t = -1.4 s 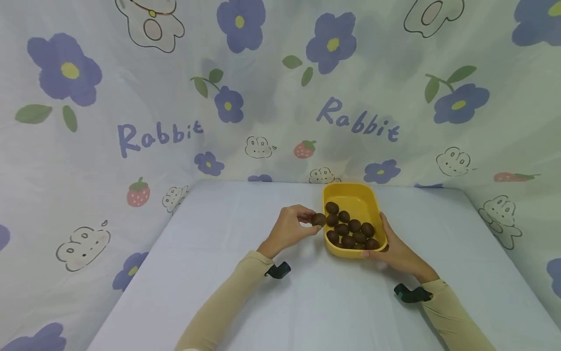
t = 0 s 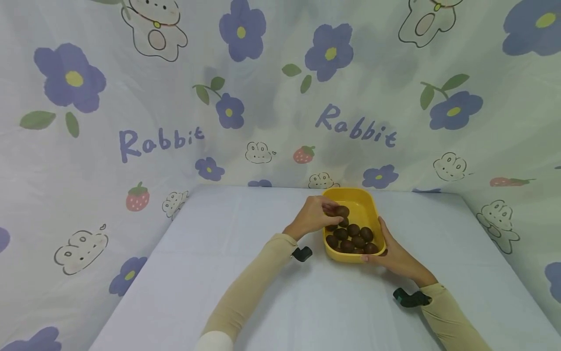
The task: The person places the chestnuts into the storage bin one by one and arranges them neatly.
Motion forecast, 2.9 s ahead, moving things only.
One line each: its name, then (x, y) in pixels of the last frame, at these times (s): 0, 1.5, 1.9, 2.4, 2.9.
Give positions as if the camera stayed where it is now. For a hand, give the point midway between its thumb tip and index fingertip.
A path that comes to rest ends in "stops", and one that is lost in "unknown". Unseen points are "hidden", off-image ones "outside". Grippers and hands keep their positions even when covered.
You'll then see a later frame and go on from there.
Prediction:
brown chestnut: (342, 212) (351, 215) stops
left hand: (333, 215) (343, 217) stops

